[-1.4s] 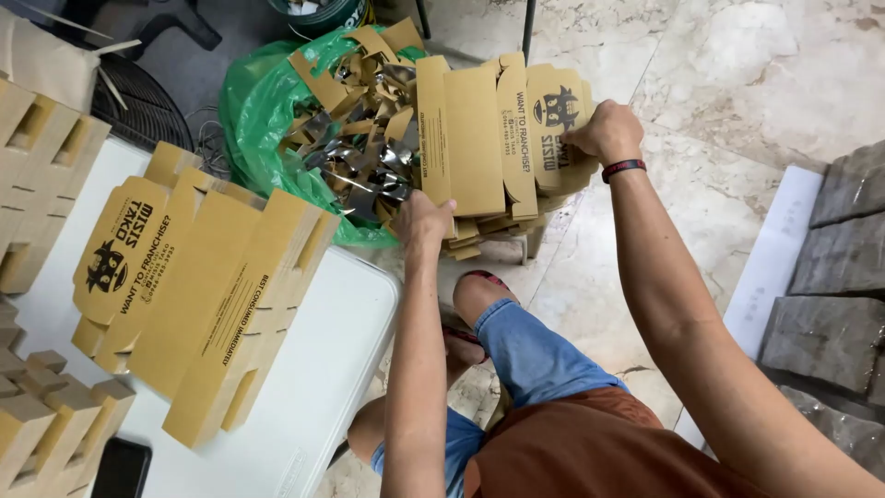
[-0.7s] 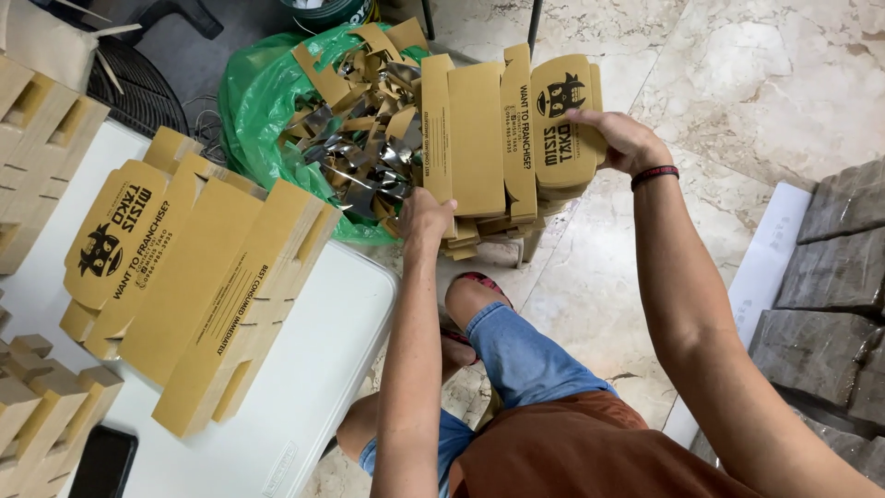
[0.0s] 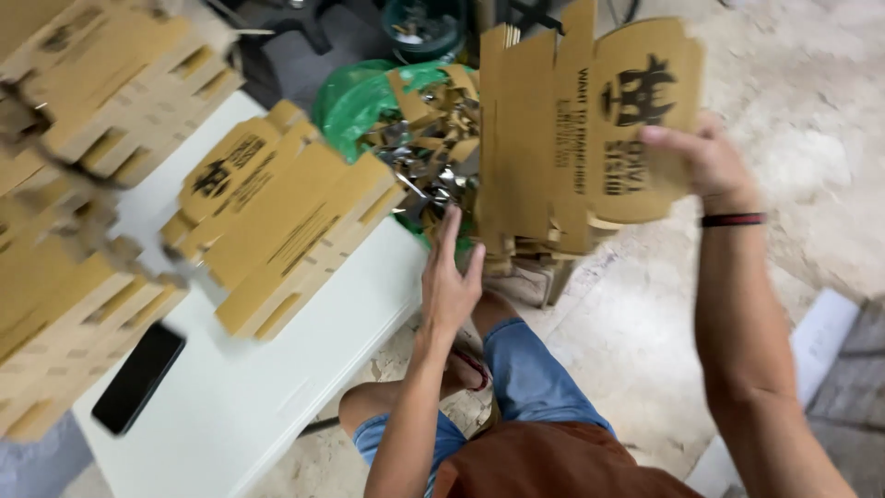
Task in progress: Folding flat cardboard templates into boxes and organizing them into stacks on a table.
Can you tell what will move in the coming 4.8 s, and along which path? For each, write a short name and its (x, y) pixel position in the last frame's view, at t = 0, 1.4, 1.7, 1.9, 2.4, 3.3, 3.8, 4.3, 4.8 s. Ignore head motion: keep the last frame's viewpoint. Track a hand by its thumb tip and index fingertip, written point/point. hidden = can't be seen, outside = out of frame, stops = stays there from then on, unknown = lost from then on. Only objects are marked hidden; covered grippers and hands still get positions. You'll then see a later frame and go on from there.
bundle of flat brown cardboard box templates: (581, 131) (259, 333) (255, 319) (266, 308) (275, 305) (285, 310) (233, 431) (382, 441) (430, 450)
black smartphone: (138, 378) (158, 370) (146, 382) stops
left hand: (480, 249)/(456, 209) (172, 381)/(123, 383) (179, 452)/(133, 419) (247, 392)/(168, 385) (267, 362)/(255, 354) (275, 362)/(272, 363) (214, 466)/(162, 452) (333, 473)/(337, 465) (349, 483)/(351, 478)
right hand: (645, 133)/(635, 117) (224, 349)/(201, 247) (219, 327)/(180, 240) (221, 316)/(196, 218) (235, 191)/(295, 205) (210, 358)/(207, 295) (231, 429)/(205, 393) (411, 389)/(470, 376) (452, 392)/(477, 332)

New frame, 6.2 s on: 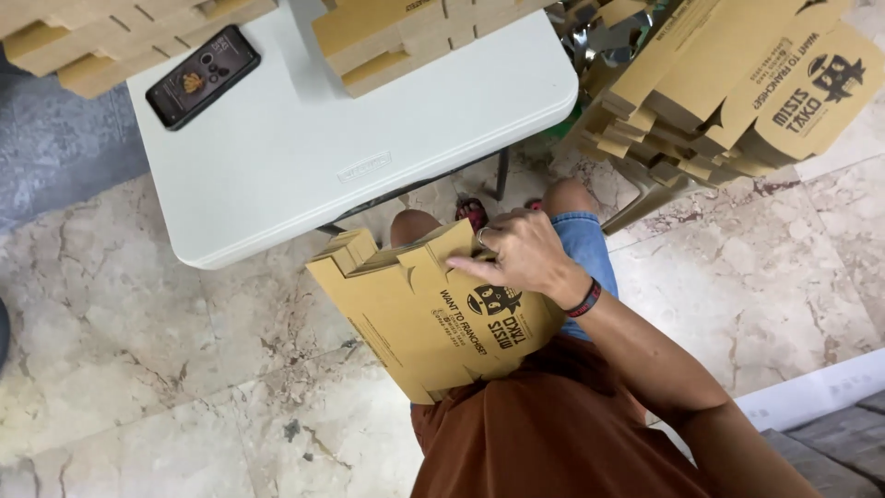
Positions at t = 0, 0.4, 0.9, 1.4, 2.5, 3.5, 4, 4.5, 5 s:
bundle of flat brown cardboard box templates: (440, 311) (436, 316) (454, 317) (444, 316) (457, 327) (452, 347) (455, 343) (454, 301) (484, 296)
left hand: (374, 410)/(369, 394) (409, 290)/(394, 259) (418, 239)/(426, 262) (393, 240)/(403, 264) (360, 262)/(371, 306) (347, 304)/(372, 341) (345, 303)/(367, 341) (335, 230)/(348, 284) (353, 247)/(374, 290)
right hand: (452, 264)/(493, 262) (437, 272)/(490, 270) (441, 281)/(492, 279) (430, 293)/(481, 280) (514, 218)/(525, 236) (541, 360)/(515, 349) (532, 329)/(498, 302) (510, 259)/(498, 265) (542, 315)/(523, 276)

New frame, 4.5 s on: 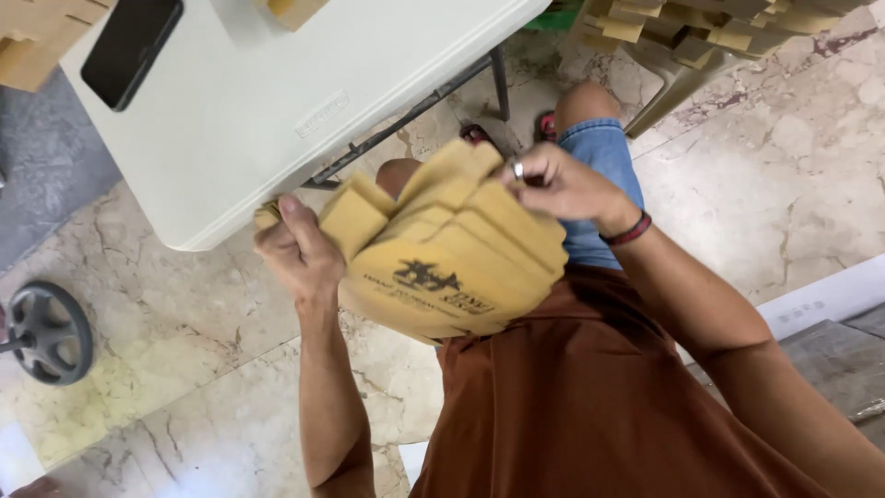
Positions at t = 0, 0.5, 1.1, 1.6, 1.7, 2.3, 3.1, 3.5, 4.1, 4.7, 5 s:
bundle of flat brown cardboard box templates: (436, 256) (468, 245) (465, 267) (463, 270) stops
left hand: (291, 201)/(323, 254) (319, 214)/(355, 255) (296, 272)/(334, 296) (295, 274)/(331, 299) (296, 271)/(334, 297) (308, 254)/(337, 292) (309, 254)/(332, 294) (311, 253)/(334, 294) (314, 250)/(333, 292) (314, 255)/(340, 294) (314, 253)/(342, 293)
right hand: (490, 199)/(478, 208) (529, 259)/(507, 217) (533, 279)/(503, 247) (534, 285)/(501, 251) (533, 285)/(500, 251) (535, 305)/(481, 251) (528, 302)/(482, 256) (529, 299)/(483, 255) (526, 316)/(487, 264) (527, 303)/(485, 260) (524, 299)/(484, 259)

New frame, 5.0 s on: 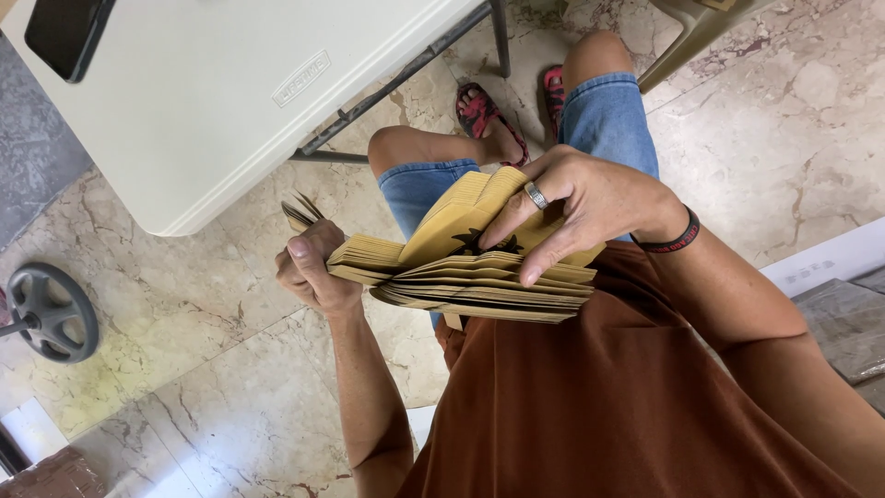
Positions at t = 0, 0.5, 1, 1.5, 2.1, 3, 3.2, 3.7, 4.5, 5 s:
bundle of flat brown cardboard box templates: (454, 255) (452, 253) (452, 255) (449, 256) (444, 241) (436, 220) (433, 220) (436, 223) (432, 220) (412, 241)
left hand: (296, 241)/(332, 280) (294, 243)/(337, 277) (298, 237)/(333, 278) (298, 240)/(338, 277) (298, 225)/(331, 267) (295, 207)/(322, 250) (295, 210)/(321, 252) (296, 209)/(325, 251) (304, 193)/(326, 240) (304, 211)/(335, 248)
right hand: (527, 285)/(482, 243) (511, 238)/(470, 221) (514, 301)/(493, 250) (523, 297)/(491, 249) (489, 208)/(455, 187) (487, 230)/(442, 165) (484, 230)/(439, 166) (487, 227)/(441, 165) (479, 247)/(434, 172) (467, 253)/(423, 189)

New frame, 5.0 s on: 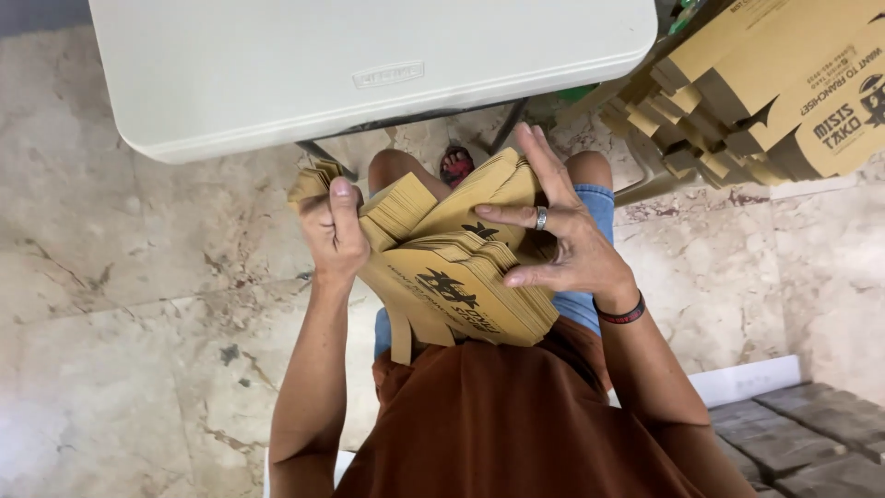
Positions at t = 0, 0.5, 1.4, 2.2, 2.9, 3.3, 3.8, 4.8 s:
bundle of flat brown cardboard box templates: (442, 256) (442, 263) (443, 270) (442, 272) (445, 269) (443, 266) (446, 264) (436, 274)
left hand: (342, 189)/(346, 237) (333, 201)/(333, 250) (321, 220)/(331, 268) (324, 221)/(333, 269) (334, 212)/(331, 261) (336, 211)/(339, 254) (337, 214)/(334, 261) (322, 227)/(332, 273)
right hand: (502, 282)/(478, 213) (504, 301)/(476, 225) (497, 331)/(468, 245) (498, 325)/(471, 250) (506, 310)/(464, 243) (485, 318)/(470, 247) (494, 315)/(469, 242) (487, 340)/(458, 256)

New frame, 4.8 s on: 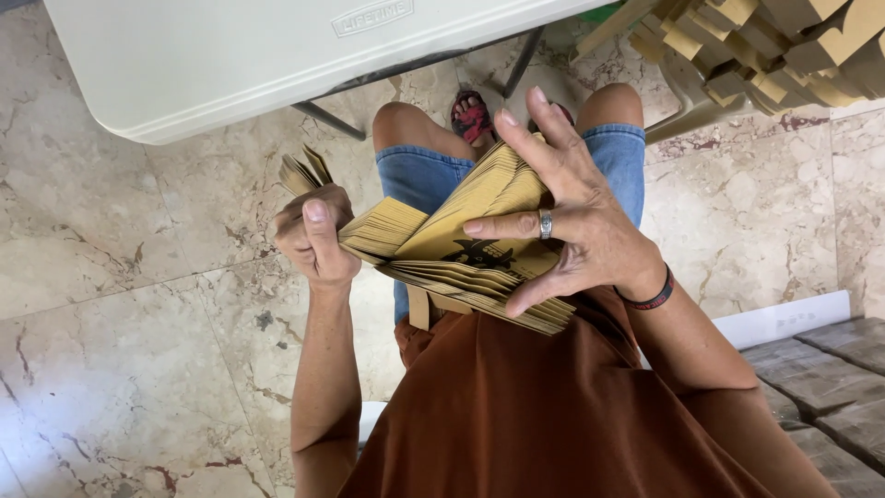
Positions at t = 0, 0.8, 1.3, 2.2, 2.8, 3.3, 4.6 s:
bundle of flat brown cardboard box templates: (445, 246) (446, 255) (445, 255) (445, 255) (452, 229) (451, 242) (451, 239)
left hand: (315, 205)/(336, 251) (313, 209)/(343, 250) (315, 207)/(342, 251) (315, 205)/(341, 249) (336, 175)/(340, 228) (331, 200)/(343, 247) (337, 193)/(342, 242)
right hand: (505, 315)/(467, 227) (507, 325)/(466, 237) (508, 318)/(469, 241) (504, 302)/(472, 239) (492, 298)/(463, 213) (499, 307)/(460, 230) (495, 324)/(457, 234)

